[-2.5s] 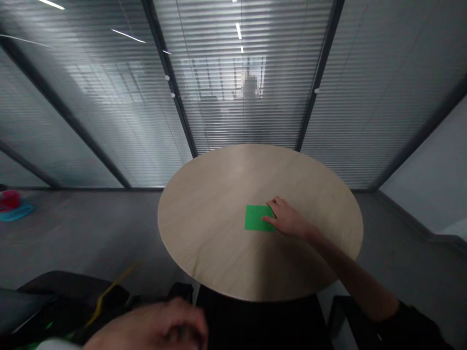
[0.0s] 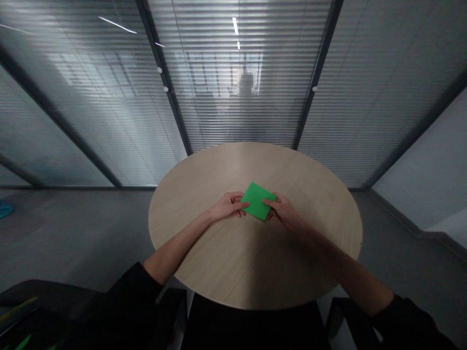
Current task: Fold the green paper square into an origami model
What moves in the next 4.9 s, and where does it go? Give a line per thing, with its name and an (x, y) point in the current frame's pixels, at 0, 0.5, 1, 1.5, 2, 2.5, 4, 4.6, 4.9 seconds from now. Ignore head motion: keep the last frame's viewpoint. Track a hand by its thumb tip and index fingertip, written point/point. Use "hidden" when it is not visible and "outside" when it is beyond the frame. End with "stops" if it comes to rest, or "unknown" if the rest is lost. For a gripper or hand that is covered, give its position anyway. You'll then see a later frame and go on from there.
green paper square: (258, 201) (257, 203) (254, 217) (261, 198) (256, 205) (258, 201) (259, 208) stops
left hand: (251, 205)/(251, 203) (247, 198)/(251, 196) (248, 204)/(253, 204) (261, 204)/(251, 197) (256, 207)/(252, 206) (261, 209)/(260, 196) (261, 201)/(261, 204) stops
right hand: (262, 200)/(262, 199) (264, 200)/(262, 195) (259, 205)/(253, 210) (264, 197)/(261, 195) (262, 205)/(264, 193) (262, 205)/(267, 209) stops

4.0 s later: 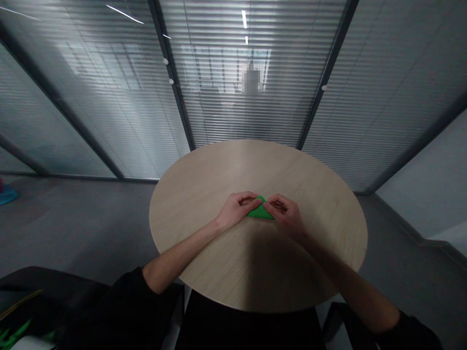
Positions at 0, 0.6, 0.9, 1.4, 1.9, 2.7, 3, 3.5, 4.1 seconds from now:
green paper square: (260, 209) (260, 210) (260, 210) (260, 210) (255, 202) (254, 197) (254, 197) (259, 205) (255, 201)
left hand: (263, 201)/(262, 204) (262, 201)/(263, 205) (262, 201)/(262, 205) (262, 200)/(262, 205) (255, 193)/(255, 197) (253, 190)/(252, 192) (252, 189)/(251, 192) (259, 197)/(258, 200) (254, 192)/(253, 196)
right hand: (263, 204)/(267, 208) (263, 204)/(267, 209) (263, 204)/(266, 209) (263, 204)/(266, 208) (263, 207)/(266, 209) (268, 201)/(269, 205) (271, 199)/(270, 205) (265, 202)/(264, 204) (266, 204)/(268, 214)

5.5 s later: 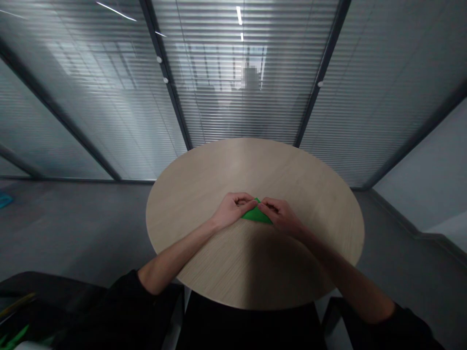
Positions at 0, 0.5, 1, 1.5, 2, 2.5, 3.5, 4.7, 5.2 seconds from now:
green paper square: (257, 214) (258, 214) (260, 214) (262, 215) (266, 208) (267, 204) (263, 208) stops
left hand: (258, 203)/(257, 207) (258, 203)/(257, 208) (258, 203)/(258, 208) (262, 205)/(258, 210) (256, 207)/(249, 215) (251, 203)/(247, 211) (258, 202)/(255, 207) stops
right hand: (258, 205)/(264, 215) (260, 205)/(265, 214) (261, 203)/(264, 213) (262, 200)/(266, 210) (269, 195)/(273, 205) (272, 193)/(276, 203) (267, 196)/(269, 206) (260, 204)/(261, 208) (260, 203)/(263, 208)

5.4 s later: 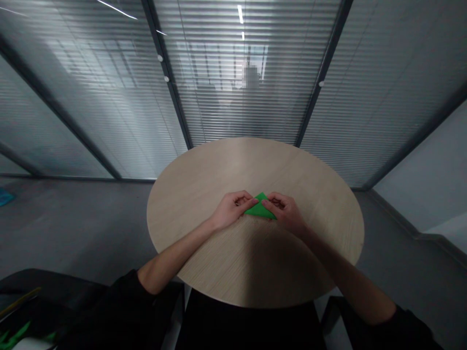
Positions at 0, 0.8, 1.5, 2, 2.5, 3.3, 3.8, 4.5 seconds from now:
left hand: (258, 201)/(254, 207) (259, 203)/(255, 209) (250, 189)/(246, 196) (257, 197)/(256, 203) (262, 210)/(261, 213) (261, 211)/(256, 217) (264, 217)/(256, 224) (267, 227)/(257, 232)

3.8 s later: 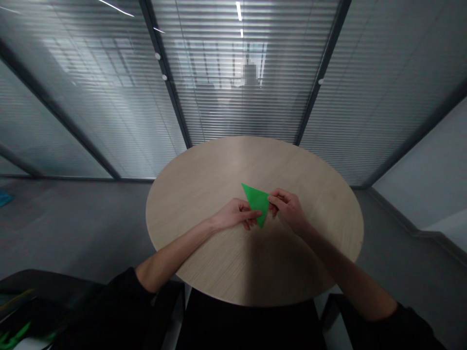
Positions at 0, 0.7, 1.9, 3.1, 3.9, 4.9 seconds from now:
green paper square: (258, 201) (258, 201) (256, 205) (257, 205) (257, 216) (258, 205)
left hand: (264, 215)/(256, 222) (267, 225)/(257, 230) (253, 194)/(252, 201) (242, 183)/(242, 189) (255, 203)/(253, 208) (256, 196)/(252, 202)
right hand: (267, 197)/(270, 204) (267, 196)/(271, 204) (265, 198)/(270, 206) (266, 199)/(269, 206) (261, 205)/(263, 211) (250, 214)/(255, 221)

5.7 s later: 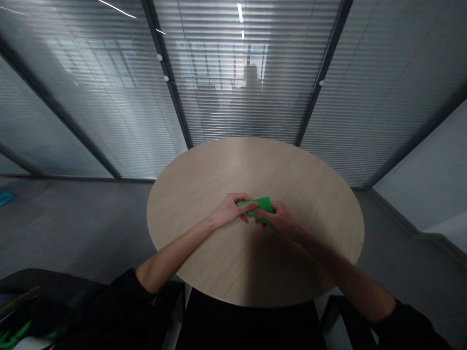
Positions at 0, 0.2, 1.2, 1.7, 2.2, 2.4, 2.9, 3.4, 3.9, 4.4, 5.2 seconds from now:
green paper square: (263, 206) (264, 205) (267, 205) (264, 193) (274, 195) (273, 194) (273, 194) (271, 193) (264, 198) (263, 198) (258, 202)
left hand: (260, 204)/(255, 209) (258, 205)/(251, 210) (253, 207)/(248, 214) (249, 198)/(245, 203) (258, 200)/(253, 207) (257, 200)/(253, 206) (258, 201)/(253, 207) (256, 200)/(250, 205) stops
right hand: (253, 211)/(256, 218) (255, 209)/(259, 216) (259, 211)/(263, 216) (265, 200)/(266, 206) (254, 205)/(255, 211) (255, 204)/(257, 209) (257, 203)/(257, 210) (259, 201)/(262, 210) (251, 210)/(255, 215) (258, 203)/(259, 211) (258, 201)/(257, 206)

